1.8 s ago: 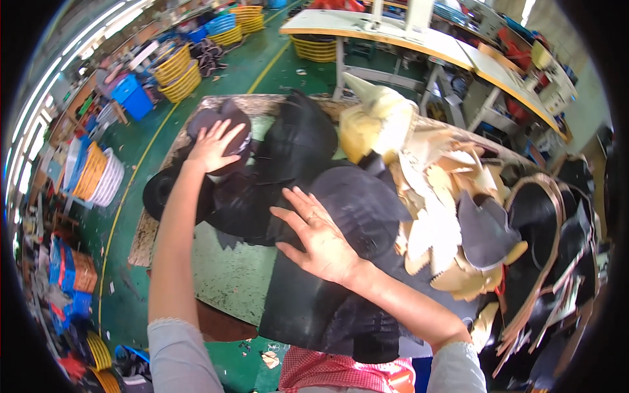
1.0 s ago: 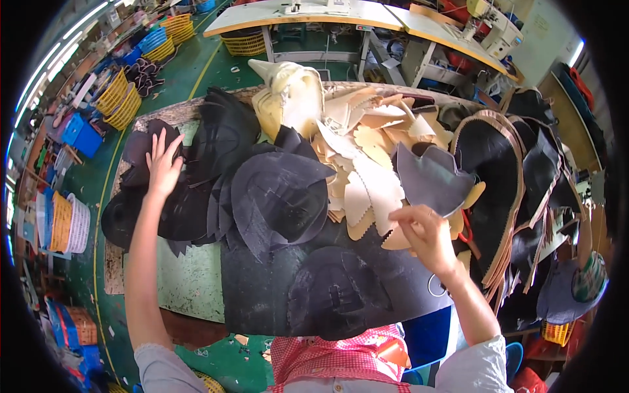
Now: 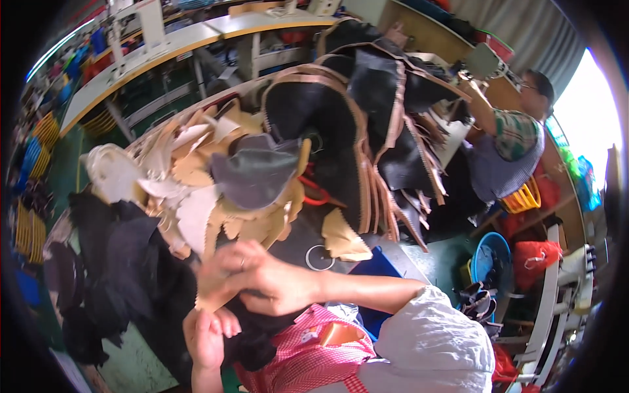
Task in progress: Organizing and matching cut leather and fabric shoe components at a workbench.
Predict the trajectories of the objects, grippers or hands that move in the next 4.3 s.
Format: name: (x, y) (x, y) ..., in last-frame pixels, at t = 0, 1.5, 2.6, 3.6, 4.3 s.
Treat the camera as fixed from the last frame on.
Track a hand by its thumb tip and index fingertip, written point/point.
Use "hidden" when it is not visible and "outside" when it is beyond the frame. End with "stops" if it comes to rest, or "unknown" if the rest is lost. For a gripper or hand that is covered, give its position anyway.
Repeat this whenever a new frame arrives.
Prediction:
white serrated toe reinforcement: (211, 287) (230, 328) hidden hidden hidden
white serrated toe reinforcement: (196, 216) (196, 216) (179, 239) (204, 288) (244, 340)
left hand: (201, 311)/(218, 333) (189, 326)/(215, 328) (255, 363)/(248, 336) (236, 319)/(242, 323) (223, 341)/(225, 324)
right hand: (242, 305)/(218, 299) (261, 312)/(268, 306) (210, 238)/(198, 232) (247, 318)/(238, 307) (282, 258)/(286, 266)

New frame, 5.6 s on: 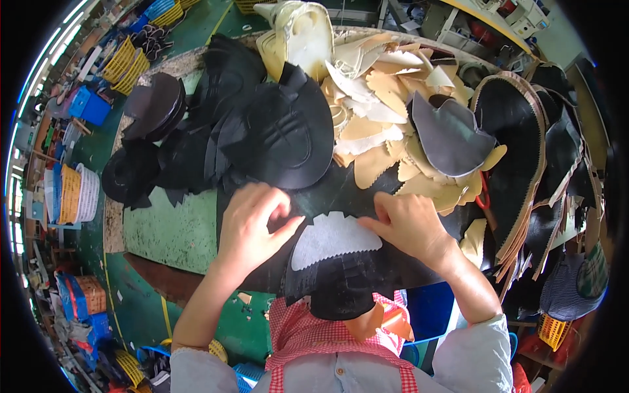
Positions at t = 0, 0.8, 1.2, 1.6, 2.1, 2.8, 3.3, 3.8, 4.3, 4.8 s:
white serrated toe reinforcement: hidden hidden hidden hidden (399, 127) (444, 241) (371, 206) (369, 219) (325, 303) (336, 236)
black leather shoe vamp: (283, 136) (170, 89) (340, 262) stops
left hand: (297, 221)/(285, 207) (122, 127)/(139, 112) (303, 217)/(310, 192) (346, 180)/(351, 141) (345, 187)/(349, 150) (356, 235)/(347, 257) (374, 256)/(367, 253) (379, 246)/(366, 245) (294, 304)/(336, 286) (303, 236)/(304, 246)
right hand: (367, 220)/(387, 217) (302, 188)/(295, 156) (380, 92)/(384, 95) (376, 146)/(381, 142) (396, 129)/(395, 122) (443, 200)/(442, 193) (384, 248)/(386, 241) (401, 227)/(386, 220) (396, 293)/(384, 251) (374, 230)/(383, 231)

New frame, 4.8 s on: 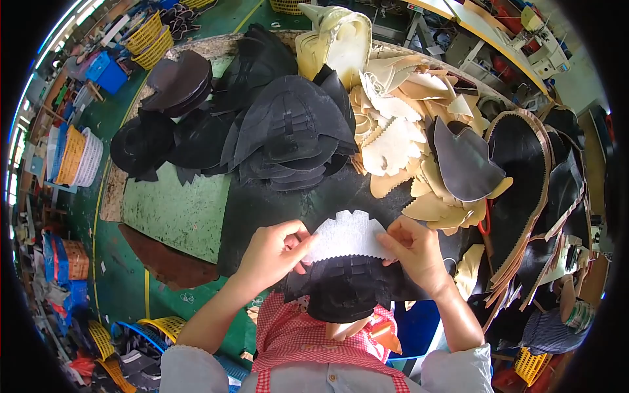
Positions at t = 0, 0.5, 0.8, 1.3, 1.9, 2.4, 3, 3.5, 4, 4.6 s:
white serrated toe reinforcement: (391, 147) (391, 147) (395, 144) (406, 230) (371, 229) (400, 223) (408, 253) (396, 243) (395, 253) (355, 264)
black leather shoe vamp: (290, 120) (290, 120) (320, 148) (347, 264) stops
left hand: (311, 235)/(309, 245) (296, 186)/(294, 145) (306, 211)/(321, 188) (358, 257)/(359, 266) (333, 230)/(325, 254) (377, 260)/(367, 267) (395, 292)/(381, 296) (377, 285)/(372, 288) (382, 288)/(376, 286) (310, 234)/(349, 239)
right hand: (380, 239)/(388, 241) (380, 201)/(394, 192) (399, 157)/(400, 154) (421, 234)/(422, 228) (415, 323)/(415, 317) (399, 278)/(400, 273) (410, 292)/(411, 286) (390, 288)/(392, 274) (420, 275)/(413, 269) (393, 271)/(393, 280)

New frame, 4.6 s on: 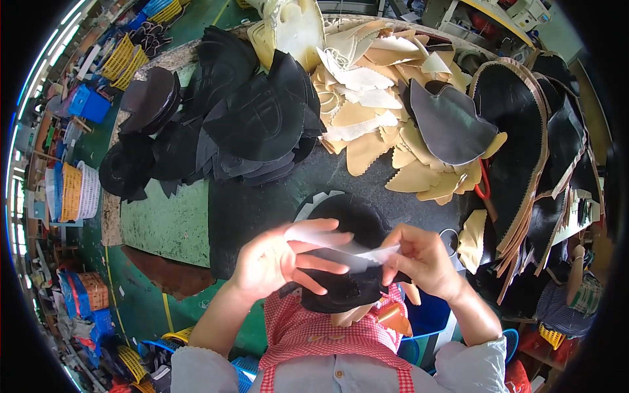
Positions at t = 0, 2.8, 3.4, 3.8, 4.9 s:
white serrated toe reinforcement: (339, 248) (339, 223) stops
tan backing paper: (472, 241) (485, 254) (501, 387) (495, 347) (491, 309)
left hand: (283, 224)/(332, 222) (461, 254)/(451, 252) (476, 383)/(500, 373) (472, 353)/(474, 351) (465, 315)/(486, 279)

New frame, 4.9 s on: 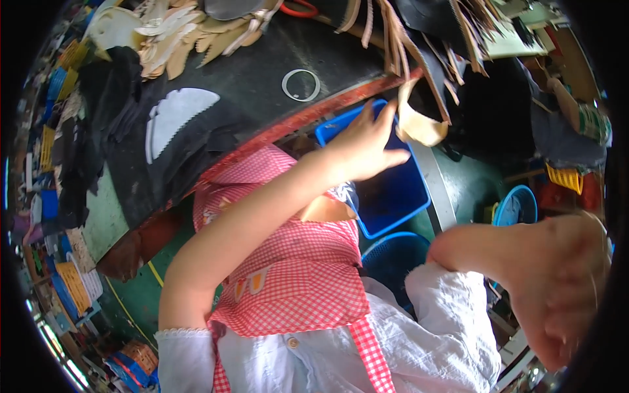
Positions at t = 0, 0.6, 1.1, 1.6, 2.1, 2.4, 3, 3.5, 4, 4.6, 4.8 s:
white serrated toe reinforcement: hidden hidden hidden hidden hidden hidden hidden (209, 62) (216, 67) (207, 18) (198, 37)
black leather shoe vamp: (117, 96) (117, 96) (117, 96) (117, 96) (117, 96) (112, 101) (59, 126) (164, 142) stops
gray leather toe cap: (245, 1) (245, 1) (248, 2) outside outside stops
glossy orange-tan backing paper: (326, 209) (350, 166) hidden hidden hidden hidden hidden hidden hidden hidden hidden
left hand: (401, 152)/(391, 96) (340, 200)/(331, 171) (216, 172)/(211, 130) (191, 182)/(188, 142) (143, 120)/(127, 94) (136, 106)/(132, 103) (24, 159)/(28, 150) (173, 103)/(167, 85) (181, 98)/(174, 68) (190, 86)/(203, 87) (192, 93)/(204, 105)

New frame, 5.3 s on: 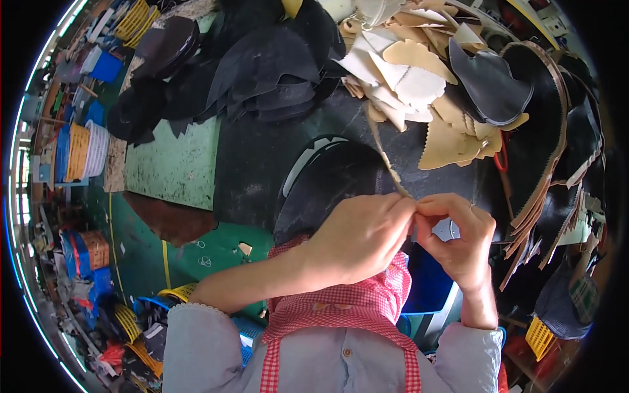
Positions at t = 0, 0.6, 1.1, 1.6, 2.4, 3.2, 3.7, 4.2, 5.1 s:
white serrated toe reinforcement: (385, 157) (401, 222) (367, 213) (342, 180) hidden hidden hidden hidden hidden
white serrated toe reinforcement: (418, 58) (418, 58) (418, 58) (418, 58) (407, 58) (457, 97) (421, 123) (409, 156) (363, 181)
left hand: (403, 224)/(403, 218) (380, 231)/(380, 208) (293, 162)/(345, 196) (305, 156)/(279, 159) (407, 154)/(416, 116) (428, 113)/(426, 133) (430, 146)/(416, 181) (427, 206)/(398, 214) (328, 163)/(320, 177)
right hand: (418, 218)/(424, 208) (475, 208)/(458, 211) (401, 230)/(410, 224) (374, 191)/(402, 190) (417, 69)/(427, 37) (458, 151)/(463, 128) (431, 177)/(435, 159) (418, 212)/(423, 204) (397, 197)/(404, 206)

